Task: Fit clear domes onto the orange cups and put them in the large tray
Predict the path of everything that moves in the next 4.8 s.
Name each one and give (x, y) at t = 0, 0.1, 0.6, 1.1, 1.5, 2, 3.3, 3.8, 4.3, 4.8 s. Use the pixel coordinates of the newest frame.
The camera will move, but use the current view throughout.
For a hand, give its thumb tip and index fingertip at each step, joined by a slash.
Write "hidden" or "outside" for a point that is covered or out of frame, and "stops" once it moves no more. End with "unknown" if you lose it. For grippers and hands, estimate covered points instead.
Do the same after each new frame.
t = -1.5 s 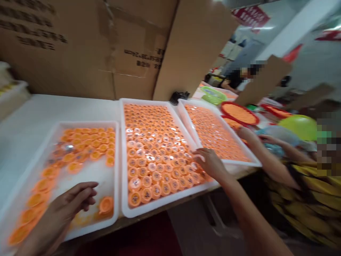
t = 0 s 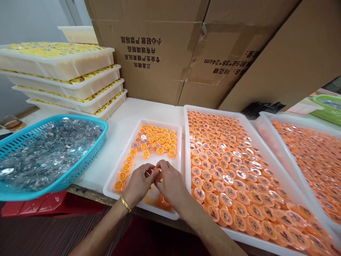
orange cup: (157, 173) (156, 173) (161, 175) (161, 176) (164, 172) (166, 169) (166, 167) stops
clear printed dome: hidden hidden hidden hidden hidden hidden (156, 168) (159, 164) (168, 165) (168, 164)
left hand: (159, 170)/(159, 171) (159, 170)/(159, 172) (154, 170)/(156, 171) (163, 169)/(160, 171) (149, 161)/(150, 159) (153, 148)/(153, 151) (156, 165)/(157, 162) (154, 163)/(159, 160) (168, 166)/(162, 166) (167, 165)/(163, 167)
right hand: (156, 176)/(156, 169) (155, 176)/(155, 169) (160, 178)/(161, 171) (158, 176)/(160, 171) (162, 174)/(165, 167) (164, 171)/(166, 163) (167, 168)/(167, 161) (166, 170)/(167, 160) (169, 172)/(167, 160) (168, 172)/(167, 159)

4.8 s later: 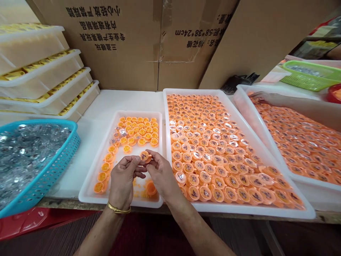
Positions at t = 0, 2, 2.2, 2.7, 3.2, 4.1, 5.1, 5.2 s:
orange cup: (145, 156) (212, 144) (198, 143) (194, 143) hidden hidden hidden hidden
orange cup: (142, 142) (142, 142) (142, 142) (142, 142) (142, 142) (142, 144) (141, 158) (142, 159)
clear printed dome: (144, 156) (212, 142) (198, 141) (194, 141) hidden hidden hidden hidden
clear printed dome: hidden hidden hidden hidden hidden (129, 134) (126, 153) (126, 153)
left hand: (141, 157)/(139, 159) (141, 163)/(139, 160) (144, 169)/(142, 164) (144, 169)/(144, 168) (129, 160)/(133, 158) (133, 133)/(135, 136) (124, 153)/(125, 151) (124, 153)/(124, 152)
right hand: (146, 164)/(144, 150) (213, 140)/(210, 136) (198, 141)/(196, 139) (193, 142)/(191, 142) (151, 149)/(149, 144) (142, 145)/(144, 141) (138, 161)/(141, 155) (139, 162)/(142, 155)

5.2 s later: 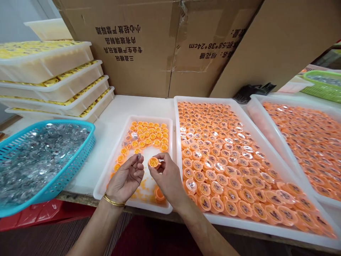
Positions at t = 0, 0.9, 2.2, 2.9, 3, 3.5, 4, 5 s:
orange cup: (153, 163) (157, 164) (158, 163) (156, 163) (158, 162) (159, 161) (159, 165) (217, 157)
clear printed dome: (139, 156) (156, 162) (158, 162) (156, 161) (158, 161) (160, 160) (159, 164) (217, 155)
left hand: (137, 156)/(137, 155) (156, 160)/(151, 161) (160, 159)/(156, 159) (159, 160)/(154, 158) (159, 159)/(155, 157) (158, 163)/(160, 163) (157, 165)/(155, 171) (156, 167)/(158, 168)
right hand: (151, 165)/(154, 160) (154, 166)/(156, 160) (155, 164)/(155, 159) (159, 160)/(154, 156) (161, 159)/(157, 154) (164, 157)/(163, 149) (162, 162)/(160, 155) (217, 154)/(213, 154)

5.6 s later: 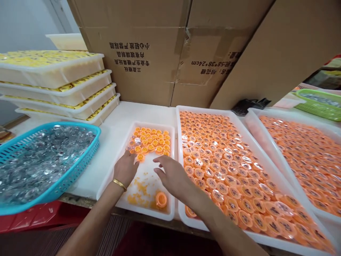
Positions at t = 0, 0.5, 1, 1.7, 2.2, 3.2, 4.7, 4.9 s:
orange cup: (140, 157) (145, 168) (148, 173) (153, 162) (155, 163) (154, 166) (157, 161) (157, 159)
clear printed dome: hidden hidden hidden (146, 148) (152, 157) (153, 165) (157, 160) (158, 158)
left hand: (136, 160)/(137, 156) (141, 165)/(141, 167) (143, 145)/(143, 148) (145, 146)/(144, 149) (149, 159)/(151, 161) (156, 162)/(152, 160) (156, 160)/(153, 160) (157, 160)/(155, 158)
right hand: (157, 167)/(153, 160) (149, 170)/(145, 167) (149, 176)/(148, 171) (152, 165)/(150, 160) (154, 165)/(151, 160) (150, 166)/(151, 162) (155, 160)/(155, 154) (159, 159)/(158, 152)

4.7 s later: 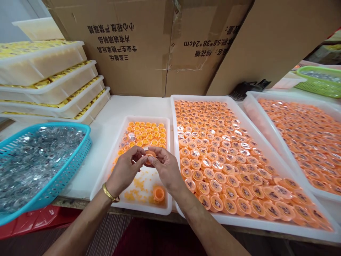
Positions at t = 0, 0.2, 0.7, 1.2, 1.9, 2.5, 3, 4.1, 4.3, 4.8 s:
orange cup: (150, 156) (150, 155) (150, 158) (236, 149) hidden hidden hidden hidden hidden hidden
orange cup: (162, 147) (162, 147) (162, 147) (162, 147) (162, 147) (162, 147) (159, 163) (146, 165) (150, 160) (155, 156)
clear printed dome: (150, 155) (150, 153) (150, 157) (236, 147) hidden hidden hidden hidden hidden hidden
clear printed dome: hidden hidden hidden hidden hidden hidden hidden (123, 141) (137, 159) (143, 166)
left hand: (148, 156)/(146, 156) (149, 156)/(148, 154) (151, 162)/(149, 159) (152, 162)/(151, 158) (147, 162)/(149, 160) (163, 149)/(159, 146) (160, 164)/(159, 159) (123, 142)/(124, 146) (133, 155)/(134, 160) (138, 164)/(140, 163)
right hand: (147, 156)/(148, 149) (150, 154)/(151, 147) (150, 156)/(151, 150) (231, 147)/(228, 143) (222, 151)/(220, 148) (170, 154)/(165, 150) (170, 158)/(165, 154) (148, 159)/(146, 159) (152, 156)/(151, 154) (157, 152)/(156, 151)

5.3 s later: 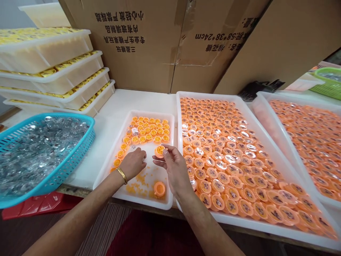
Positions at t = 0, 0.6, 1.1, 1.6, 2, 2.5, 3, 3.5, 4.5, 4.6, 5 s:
orange cup: (160, 151) (158, 153) (154, 155) (155, 154) (157, 152) (159, 153) (159, 151) (156, 154) (159, 154) stops
clear printed dome: (144, 161) (142, 161) (145, 155) (141, 152) (145, 151) (156, 152) (150, 154) (155, 153) (158, 153) stops
left hand: (144, 161)/(145, 159) (143, 163)/(142, 161) (143, 159)/(147, 152) (139, 149)/(142, 146) (142, 151)/(146, 148) (154, 149)/(155, 148) (150, 153)/(152, 147) (152, 150)/(153, 145) (158, 153)/(156, 153) (157, 153)/(156, 151) (154, 150)/(159, 145)
right hand: (164, 148)/(162, 146) (161, 149)/(159, 148) (157, 152)/(155, 149) (158, 151)/(157, 149) (161, 150)/(157, 149) (164, 149)/(157, 148) (162, 150)/(158, 148) (160, 149)/(157, 149) (157, 154)/(157, 151) (156, 154)/(158, 148) (161, 150)/(160, 143)

